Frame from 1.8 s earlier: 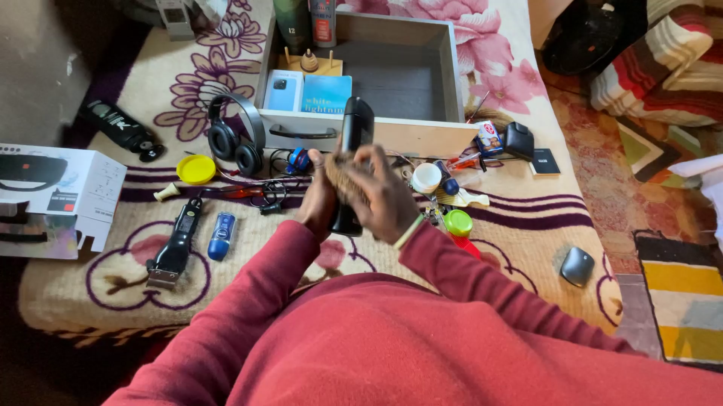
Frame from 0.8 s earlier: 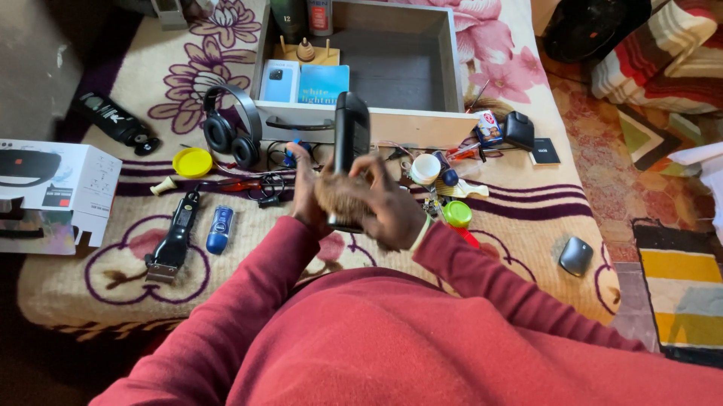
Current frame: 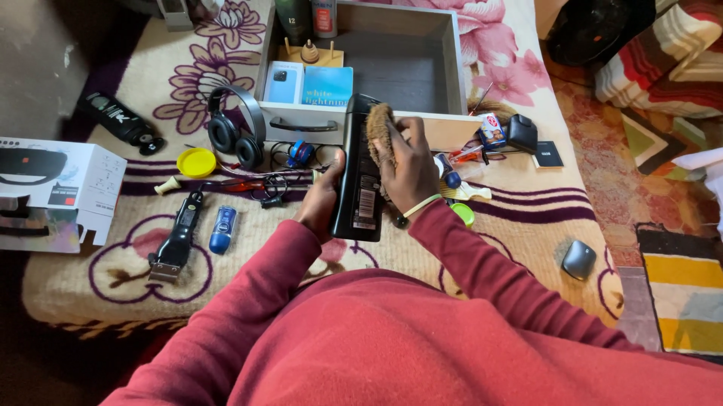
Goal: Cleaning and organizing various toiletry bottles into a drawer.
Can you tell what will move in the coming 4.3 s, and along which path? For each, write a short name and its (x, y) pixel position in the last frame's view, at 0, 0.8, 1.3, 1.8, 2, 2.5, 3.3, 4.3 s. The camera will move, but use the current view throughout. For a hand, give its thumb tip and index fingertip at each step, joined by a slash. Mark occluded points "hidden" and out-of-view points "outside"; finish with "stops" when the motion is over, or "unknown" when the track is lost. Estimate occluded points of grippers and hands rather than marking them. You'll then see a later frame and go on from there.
black Clere lotion bottle: (360, 169) (339, 163) (352, 167) (335, 158) (332, 157) (350, 170) (329, 161) (359, 174)
brown cleaning cloth: (381, 133) (346, 199) (364, 155) (338, 211) (337, 210) (357, 136) (364, 204) (400, 168)
left hand: (337, 152)/(372, 169) (310, 152)/(347, 157) (328, 149)/(359, 160) (305, 143)/(340, 150) (299, 144)/(339, 145) (324, 152)/(363, 168) (297, 148)/(342, 139) (347, 167)/(355, 157)
right hand: (378, 145)/(383, 126) (365, 224)/(337, 197) (373, 172)/(360, 142) (351, 231)/(326, 215) (363, 224)/(325, 214) (363, 156)/(358, 128) (384, 217)/(352, 203) (407, 137)/(397, 128)

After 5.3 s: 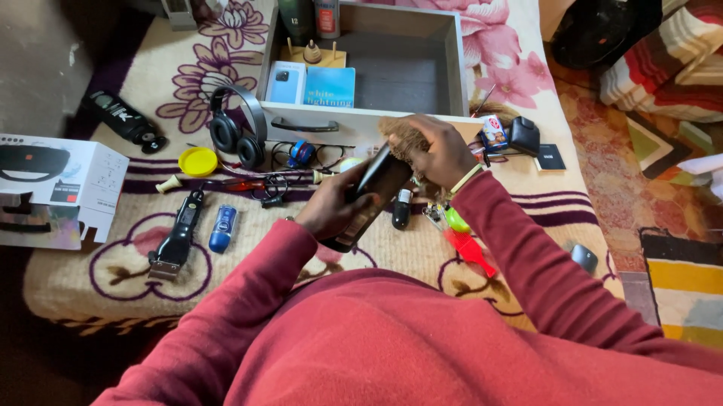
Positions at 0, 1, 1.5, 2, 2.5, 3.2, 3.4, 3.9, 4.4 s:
black Clere lotion bottle: (374, 189) (351, 157) (383, 175) (356, 136) (326, 146) (329, 155) (325, 149) (352, 151) (362, 133)
brown cleaning cloth: (407, 141) (374, 186) (408, 136) (340, 182) (364, 200) (364, 197) (381, 205) (394, 222) (405, 200)
left hand: (374, 199)/(374, 157) (340, 148)/(329, 125) (375, 154)/(395, 171) (328, 128)/(364, 145) (292, 130)/(338, 131) (297, 142)/(341, 142) (290, 137)/(337, 130) (319, 123)/(327, 117) (344, 93)/(331, 98)
right hand: (393, 142)/(399, 121) (380, 159)/(374, 149) (425, 109)/(407, 113) (336, 200)/(338, 170) (357, 193)/(357, 180) (364, 216)/(357, 181) (367, 203)/(366, 186) (387, 197)/(385, 190) (387, 191)/(392, 180)

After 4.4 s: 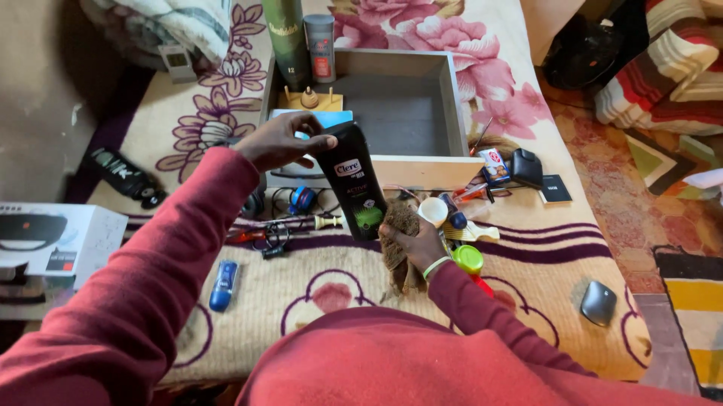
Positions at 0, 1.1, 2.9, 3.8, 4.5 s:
black Clere lotion bottle: (352, 180) hidden (335, 59) (332, 39) (332, 39)
brown cleaning cloth: (401, 239) (399, 243) (396, 255) (360, 237) (346, 278)
right hand: (382, 232)/(387, 218) (395, 224)/(402, 227) (394, 236)/(420, 240) (377, 221)/(370, 215) (350, 287)/(352, 270)

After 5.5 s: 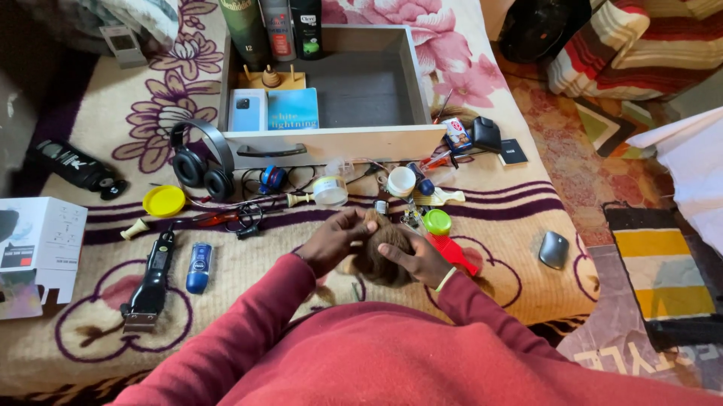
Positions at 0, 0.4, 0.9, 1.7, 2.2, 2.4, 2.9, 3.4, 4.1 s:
black Playboy lotion bottle: (77, 167) (77, 167) (77, 167) (77, 153) (86, 147) (91, 134) (244, 143) (328, 162) (332, 188)
brown cleaning cloth: (382, 251) (375, 241) (348, 228) (351, 222) (360, 233) (353, 231) (315, 190) (359, 199) (369, 202)
left hand: (372, 225)/(375, 223) (364, 208)/(366, 206) (278, 196)/(286, 194) (66, 130)/(73, 138) (64, 124)/(78, 127) (72, 115)/(89, 116) (200, 132)/(244, 144) (318, 147)/(350, 160) (337, 213)/(323, 168)
right hand: (387, 245)/(380, 233) (389, 236)/(377, 226) (354, 224)/(339, 215) (355, 188)/(357, 192) (360, 204)/(364, 210) (352, 212)/(348, 208) (296, 179)/(298, 164) (319, 175)/(340, 149) (349, 179)/(340, 163)

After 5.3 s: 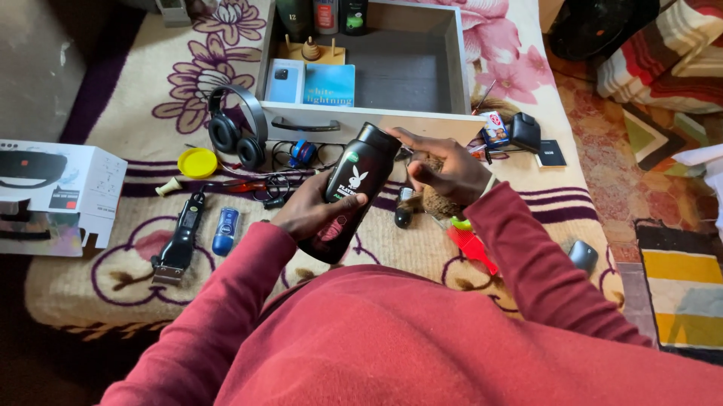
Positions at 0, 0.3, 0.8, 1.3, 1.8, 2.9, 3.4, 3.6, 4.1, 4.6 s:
black Playboy lotion bottle: (352, 193) (356, 192) (360, 188) (359, 183) (354, 190) (360, 178) (351, 170) (352, 170) (349, 176) (345, 172)
brown cleaning cloth: (435, 192) (443, 189) (444, 200) (432, 191) (401, 173) (397, 159) (409, 187) (407, 176) (389, 163) (396, 182)
left hand: (363, 199)/(356, 183) (367, 200)/(362, 176) (373, 200)/(366, 173) (374, 198)/(367, 168) (371, 196)/(366, 168) (362, 205)/(357, 161) (357, 198)/(354, 159) (359, 199)/(353, 159) (357, 203)/(353, 155) (354, 205)/(352, 162)
right hand: (414, 168)/(387, 130) (425, 161)/(395, 130) (405, 178)/(395, 123) (401, 166)/(390, 122) (417, 142)/(409, 138) (387, 149)/(388, 141) (399, 165)/(395, 144) (421, 147)/(411, 141) (376, 148)/(389, 140) (385, 162)/(396, 156)

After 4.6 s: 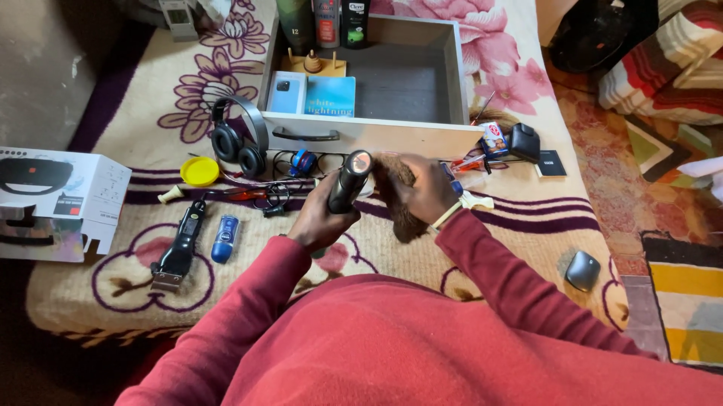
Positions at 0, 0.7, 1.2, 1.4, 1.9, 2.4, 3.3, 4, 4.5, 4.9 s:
black Playboy lotion bottle: (349, 184) (351, 193) (353, 185) (353, 186) (347, 207) (345, 197) (347, 204) (349, 205) (356, 209) (360, 197)
brown cleaning cloth: (399, 194) (383, 181) (399, 191) (410, 184) (420, 203) (425, 181) (363, 157) (371, 146) (377, 144) (393, 150)
left hand: (357, 217)/(356, 174) (361, 219)/(361, 184) (356, 213)/(356, 172) (360, 216)/(357, 178) (363, 223)/(368, 182) (358, 217)/(360, 173) (350, 180)/(362, 180) (369, 175)/(365, 157) (363, 172)/(377, 183) (349, 162)/(378, 179)
right hand: (388, 174)/(399, 169) (386, 188)/(374, 167) (401, 179)/(410, 171) (426, 167)/(432, 167) (462, 149)/(429, 155) (427, 164)/(422, 151) (370, 173)/(363, 150) (371, 151)/(359, 124) (380, 145)/(374, 124) (390, 150)/(386, 128)

